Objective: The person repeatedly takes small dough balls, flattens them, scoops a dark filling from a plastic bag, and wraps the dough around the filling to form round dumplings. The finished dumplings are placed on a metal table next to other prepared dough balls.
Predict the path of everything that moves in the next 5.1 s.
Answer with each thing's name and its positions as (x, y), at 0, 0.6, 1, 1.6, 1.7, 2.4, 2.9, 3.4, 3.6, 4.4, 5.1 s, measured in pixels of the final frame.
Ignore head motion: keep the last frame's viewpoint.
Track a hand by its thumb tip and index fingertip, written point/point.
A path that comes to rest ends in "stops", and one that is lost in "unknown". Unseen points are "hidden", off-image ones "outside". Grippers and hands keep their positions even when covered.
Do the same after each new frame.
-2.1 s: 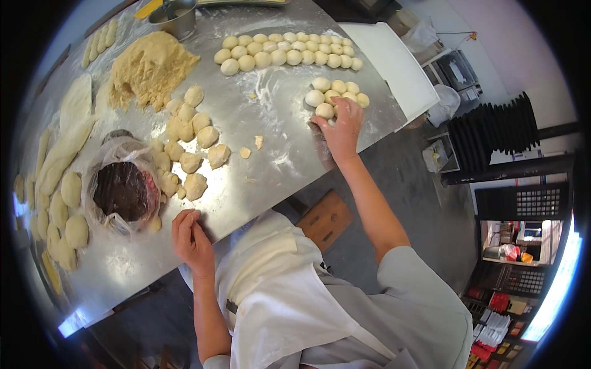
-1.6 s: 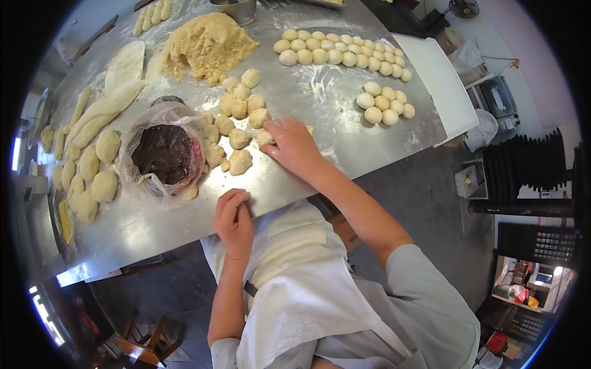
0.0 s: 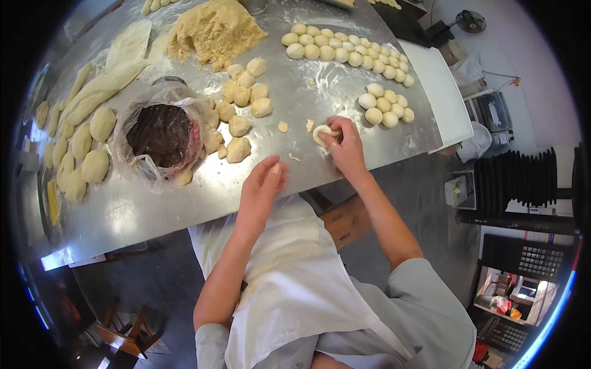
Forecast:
small dough ball: (323, 136) (250, 185) (250, 188) (196, 209) (194, 216) (175, 175) (174, 154) (176, 147) (175, 147) (174, 191) (180, 185)
small dough scrap: (309, 125) (309, 125) (309, 127) (249, 114) hidden hidden hidden hidden hidden hidden hidden
left hand: (279, 170)/(284, 164) (243, 179)/(250, 168) (243, 179)/(252, 170) (185, 207)/(191, 190) (182, 213)/(189, 197) (169, 171)/(170, 157) (173, 151)/(166, 144) (174, 146)/(165, 141) (174, 146)/(165, 141) (165, 191)/(167, 177) (159, 190)/(168, 171)
right hand: (325, 131)/(333, 120) (304, 145)/(305, 138) (312, 127)/(313, 124) (265, 114)/(259, 108) (290, 105)/(282, 101) (191, 137)/(170, 117) (187, 134)/(179, 125) (193, 127)/(186, 124) (196, 130)/(189, 127) (178, 158)/(169, 142) (181, 163)/(180, 156)

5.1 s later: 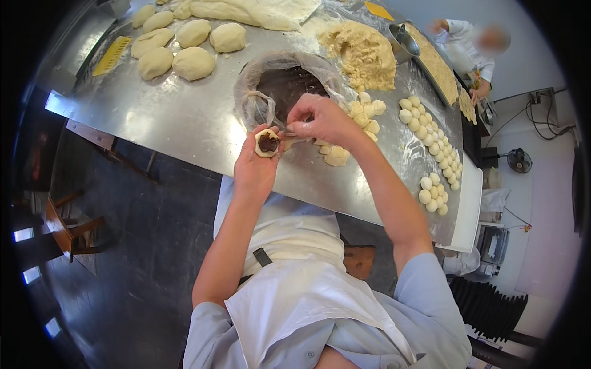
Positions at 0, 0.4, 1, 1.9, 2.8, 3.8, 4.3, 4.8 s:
small dough ball: (267, 143) (273, 148) (314, 167) (327, 180) (327, 191) (325, 181) (330, 181) (334, 183)
dollop of dark filling: (268, 143) (281, 153) (325, 169) (339, 179) (342, 187) hidden hidden hidden
left hand: (248, 133)/(266, 125) (269, 143)/(278, 131) (319, 161)/(327, 157) (337, 174)/(343, 177) (335, 181)/(343, 180) (324, 168)/(340, 173) (326, 167)/(345, 175) (329, 170)/(346, 177)
right hand: (292, 129)/(292, 123) (292, 153)/(288, 146) (313, 186)/(327, 145) (320, 193)/(334, 160) (323, 200)/(336, 166) (346, 177)/(336, 159) (353, 169)/(335, 164) (354, 170)/(334, 163)

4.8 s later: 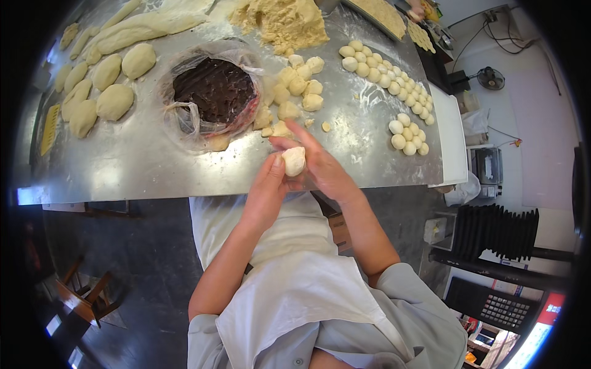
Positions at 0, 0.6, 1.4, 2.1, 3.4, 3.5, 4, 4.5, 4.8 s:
small dough ball: (294, 161) (301, 176) (294, 178) hidden hidden (394, 112) stops
small dough ball: (315, 65) (315, 65) (315, 65) (315, 65) (315, 65) (315, 65) (332, 72) (351, 136) (345, 139)
small dough scrap: hidden (316, 161) (315, 146) (314, 134) stops
left hand: (275, 153)/(299, 153) (293, 162)/(316, 164) (301, 154)/(317, 167) (305, 166)/(312, 144) (254, 165)/(264, 159) (255, 166)/(264, 160) (253, 169)/(262, 164) (276, 169)/(287, 164) (282, 170)/(292, 165)
right hand: (301, 145)/(279, 144) (303, 158)/(286, 157) (313, 159)/(310, 152) (331, 151)/(332, 142) (382, 104)/(382, 96) (356, 97)/(355, 88) (335, 80)/(331, 66) (359, 116)/(367, 98) (334, 107)/(350, 92)

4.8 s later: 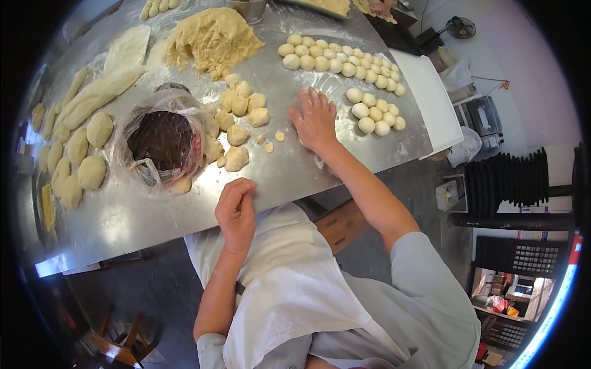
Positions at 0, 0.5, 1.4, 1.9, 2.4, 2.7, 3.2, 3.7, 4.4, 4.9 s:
small dough ball: (307, 141) (295, 151) (190, 177) (195, 171) (194, 165) (193, 164) (203, 189) (197, 189) (187, 201) (193, 175)
dollop of dark filling: hidden hidden hidden hidden hidden hidden (212, 161) (205, 182) (193, 195) (197, 173)
left hand: (248, 192)/(254, 186) (261, 175)/(263, 163) (196, 168)/(194, 161) (199, 165)/(192, 158) (198, 160)/(191, 155) (198, 161)/(189, 155) (193, 182)/(198, 168) (197, 187)/(198, 171) (179, 193)/(184, 178) (176, 173)/(185, 158)
right hand: (291, 110)/(305, 90) (290, 153)/(295, 142) (203, 145)/(190, 130) (211, 145)/(194, 131) (205, 137)/(197, 129) (213, 141)/(202, 134) (225, 165)/(211, 151) (211, 190)/(208, 178) (205, 170)/(197, 153) (213, 148)/(210, 140)

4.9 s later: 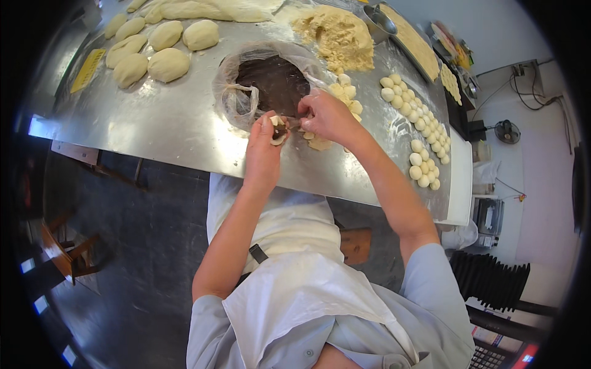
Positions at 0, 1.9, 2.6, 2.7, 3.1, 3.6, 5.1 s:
small dough ball: (277, 130) (316, 167) (334, 167) (331, 162) (332, 156) (335, 161) (350, 172)
dollop of dark filling: (279, 131) (305, 170) hidden hidden hidden hidden hidden
left hand: (262, 119)/(274, 113) (298, 156)/(309, 159) (329, 150)/(327, 158) (318, 141)/(326, 150) (310, 149)/(322, 150) (311, 153)/(329, 158) (332, 157)/(346, 156)
right hand: (304, 120)/(305, 113) (300, 175)/(310, 134) (310, 167)/(313, 137) (311, 161)/(312, 137) (336, 153)/(323, 132) (342, 150)/(326, 131) (345, 165)/(342, 148)

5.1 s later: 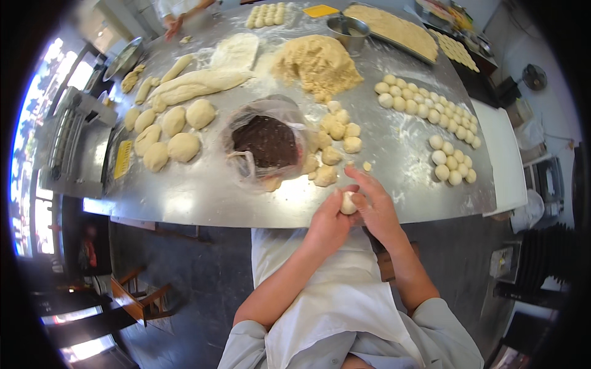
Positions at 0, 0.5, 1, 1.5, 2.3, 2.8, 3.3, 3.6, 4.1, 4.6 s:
small dough ball: (348, 202) (366, 194) (380, 188) (424, 165) (425, 147) stops
small dough ball: (352, 131) (352, 131) (352, 131) (352, 131) (366, 145) (381, 161) (392, 174) (380, 182) (357, 197) (322, 203)
left hand: (336, 189)/(354, 182) (386, 207)/(393, 184) (319, 205)/(328, 200) (324, 208)/(332, 203) (331, 181)/(333, 168) (377, 185)/(361, 163) (353, 207)/(356, 199) (357, 204)/(360, 198) (350, 187)/(361, 185) (313, 196)/(323, 188)
right hand: (347, 195)/(342, 178) (401, 192)/(406, 177) (372, 195)/(381, 174) (416, 159)/(422, 144) (359, 150)/(362, 137) (372, 187)/(371, 163) (393, 142)/(404, 125) (374, 152)/(388, 133) (358, 194)/(361, 182) (367, 174)/(368, 167)

